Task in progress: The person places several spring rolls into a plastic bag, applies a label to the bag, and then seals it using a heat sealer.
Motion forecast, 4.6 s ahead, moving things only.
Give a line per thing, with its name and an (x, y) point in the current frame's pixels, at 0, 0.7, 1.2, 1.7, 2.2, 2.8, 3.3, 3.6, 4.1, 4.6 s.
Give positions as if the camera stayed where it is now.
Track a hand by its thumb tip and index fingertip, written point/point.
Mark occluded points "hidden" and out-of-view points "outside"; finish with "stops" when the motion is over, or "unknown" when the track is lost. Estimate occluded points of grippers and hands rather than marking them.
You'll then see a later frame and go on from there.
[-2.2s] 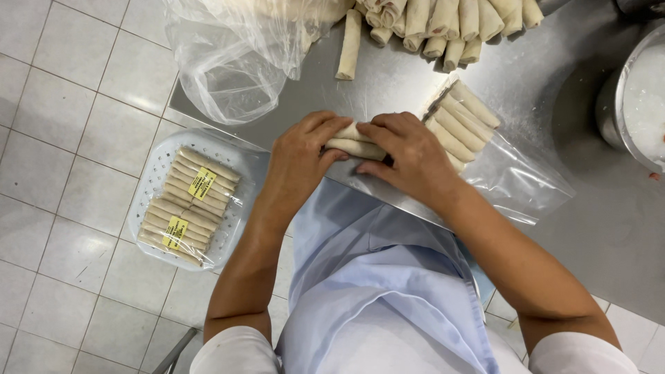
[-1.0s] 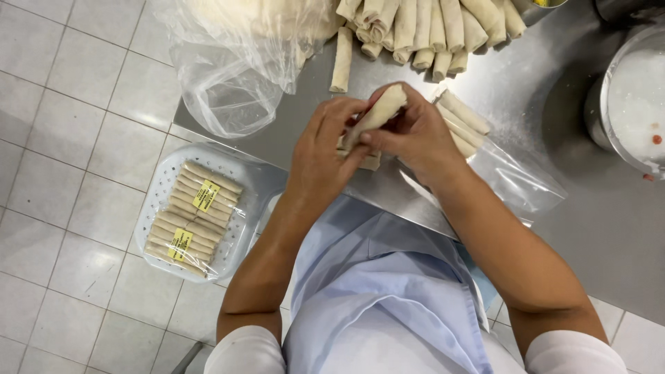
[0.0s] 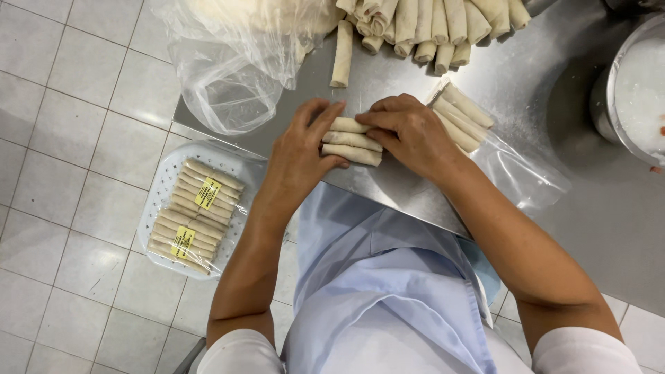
clear plastic bag of spring rolls: (478, 140) (478, 140) (497, 145) (490, 141) (483, 147) (471, 150) (471, 154) (470, 161) stops
pair of spring rolls: (351, 148) (479, 223) (524, 200) (482, 178) (464, 188) (444, 187) (457, 186) (475, 202) stops
spring roll: (349, 125) (466, 205) (513, 182) (477, 159) (470, 170) (457, 177) (473, 183) (488, 186) stops
spring roll: (342, 54) (342, 54) (342, 54) (342, 54) (342, 54) (342, 54) (342, 54) (342, 54) (350, 83) (359, 150)
spring roll: hidden hidden hidden hidden hidden hidden hidden hidden outside (452, 42)
left hand: (348, 165)/(344, 104) (427, 225)/(436, 163) (423, 145)/(446, 104) (421, 151)/(448, 105) (499, 268)/(483, 242) (454, 230)/(447, 231) (485, 237)/(480, 235) (434, 148)/(427, 129) (342, 108)/(339, 87) (343, 152)/(341, 148)
right hand: (365, 133)/(360, 117) (482, 239)/(473, 212) (506, 216)/(519, 190) (466, 208)/(482, 156) (466, 217)/(481, 178) (452, 221)/(462, 184) (474, 202)/(479, 165) (573, 213)/(579, 190) (500, 15)/outside (443, 57)/(445, 37)

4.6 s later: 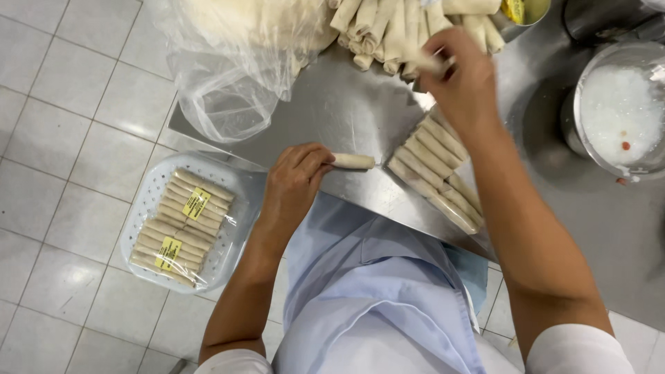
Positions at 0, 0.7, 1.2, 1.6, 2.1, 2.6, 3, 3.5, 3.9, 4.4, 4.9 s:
spring roll: (348, 161) (347, 160) (351, 161) (349, 160) (349, 158) (355, 154) (380, 181) (540, 256) (507, 216) (502, 196) (490, 190)
spring roll: (432, 63) (347, 146) (353, 148) (353, 146) (351, 144) (354, 143) (383, 170) (552, 249) (515, 208) (506, 187) (493, 179)
spring roll: hidden hidden hidden (389, 76) (350, 106) (352, 128) (382, 158) (551, 240) (508, 198) (496, 177) (483, 166)
left hand: (332, 163)/(330, 159) (340, 161)/(343, 134) (335, 158)/(339, 141) (342, 170)/(339, 134) (349, 172)/(333, 113) (350, 165)/(350, 112) (382, 193)/(382, 147) (396, 176)/(401, 130) (390, 196)/(406, 166) (472, 243)/(491, 243) (456, 223)/(471, 200)
right hand: (425, 76)/(426, 59) (354, 168)/(354, 146) (494, 14)/(483, 21) (407, 85)/(400, 64) (366, 118)/(357, 94) (354, 162)/(355, 123) (390, 189)/(392, 134) (535, 268)/(573, 227) (500, 228)/(530, 185) (515, 220)/(541, 172) (527, 212)/(535, 174)

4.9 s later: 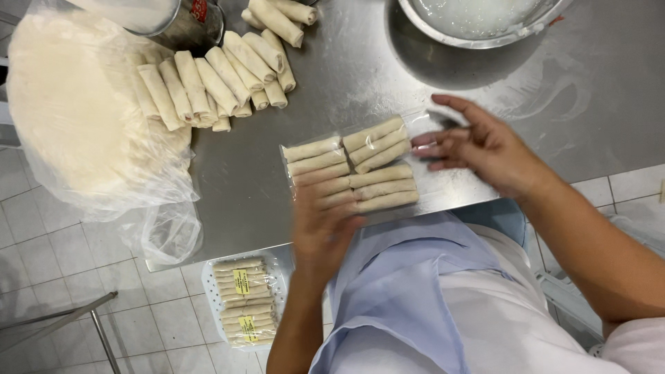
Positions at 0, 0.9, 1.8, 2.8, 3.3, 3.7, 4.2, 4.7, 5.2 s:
clear plastic bag of spring rolls: (353, 170) (349, 174) (339, 160) (334, 154) (348, 179) (384, 186) (349, 161) (333, 160) (331, 158)
left hand: (367, 215)/(352, 195) (330, 220)/(310, 178) (298, 194)/(287, 178) (294, 193)/(287, 177) (310, 199)/(302, 177) (371, 203)/(361, 164) (360, 225)/(341, 192) (283, 201)/(264, 173) (272, 190)/(268, 176)
right hand: (445, 145)/(431, 100) (444, 152)/(438, 154) (381, 186)/(351, 166) (363, 169)/(331, 142) (450, 182)/(434, 179) (452, 160)/(448, 155) (461, 136)/(447, 103) (438, 125)/(434, 80) (445, 139)/(430, 147)

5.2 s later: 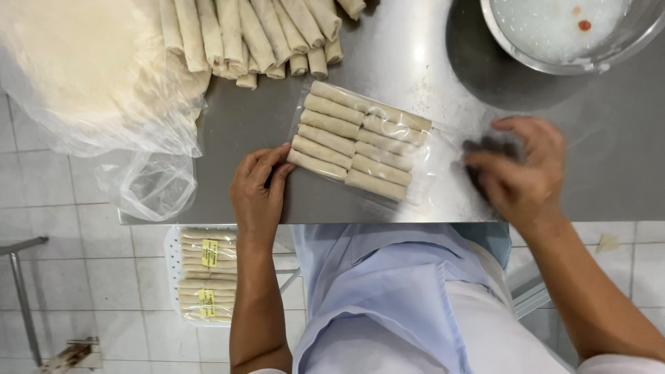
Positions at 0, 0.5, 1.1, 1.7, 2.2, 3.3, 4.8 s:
clear plastic bag of spring rolls: (359, 141) (356, 136) (351, 132) (344, 136) (344, 138) (353, 144) (353, 148)
left hand: (288, 161)/(288, 144) (282, 154)/(290, 139) (279, 149)/(285, 135) (274, 144)/(281, 131) (276, 145)/(282, 134) (281, 168)/(285, 153) unknown
right hand: (484, 149)/(467, 154) (384, 161)/(360, 133) (384, 146)/(349, 125) (357, 172)/(336, 144) (364, 166)/(343, 150) (400, 165)/(369, 167) (504, 140)/(492, 135)

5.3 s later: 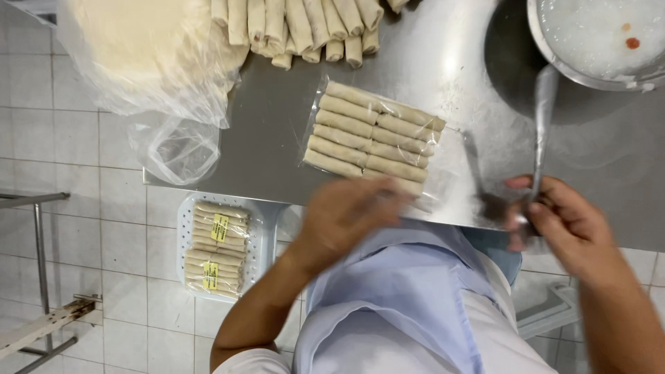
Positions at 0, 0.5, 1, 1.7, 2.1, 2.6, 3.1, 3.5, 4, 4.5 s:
clear plastic bag of spring rolls: (373, 137) (374, 138) (376, 135) (367, 141) (364, 140) (363, 140) (366, 139) (361, 153) (362, 144) (373, 137)
metal fork: (540, 145) (444, 200) (389, 170) (374, 174) (368, 166) (380, 157) (423, 140) (541, 145) (486, 141) (551, 126)
left hand: (392, 199)/(401, 195) (286, 150)/(292, 141) (305, 136)/(311, 136) (299, 137)/(303, 143) (298, 133)/(302, 135) (295, 130)/(302, 130) (292, 144)/(299, 147) (349, 189)/(332, 127) (400, 207)/(384, 129) (390, 9)/outside
right hand: (528, 212)/(508, 189) (475, 226)/(451, 204) (431, 179)/(408, 172) (409, 189)/(393, 184) (415, 179)/(381, 166) (426, 167)/(394, 156) (466, 157)/(437, 141) (579, 165)/(563, 146) (440, 173)/(448, 184) (510, 133)/(512, 115)

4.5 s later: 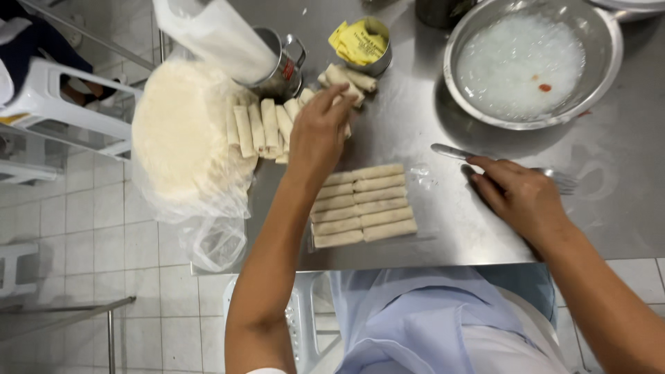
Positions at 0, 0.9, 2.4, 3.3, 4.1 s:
clear plastic bag of spring rolls: (361, 206) (361, 206) (344, 195) (371, 213) (396, 217)
metal fork: (499, 166) (426, 122) (419, 125) stops
yellow paper label: hidden (359, 40) (446, 225) (369, 225) (390, 221)
left hand: (348, 114)/(354, 98) (343, 50)/(347, 57) (413, 242)/(409, 209) (412, 266)/(428, 261) (417, 266)/(395, 203)
right hand: (474, 177)/(469, 163) (433, 142)/(428, 137) (464, 222)/(449, 220) (400, 241)/(378, 230) (465, 224)/(442, 214)

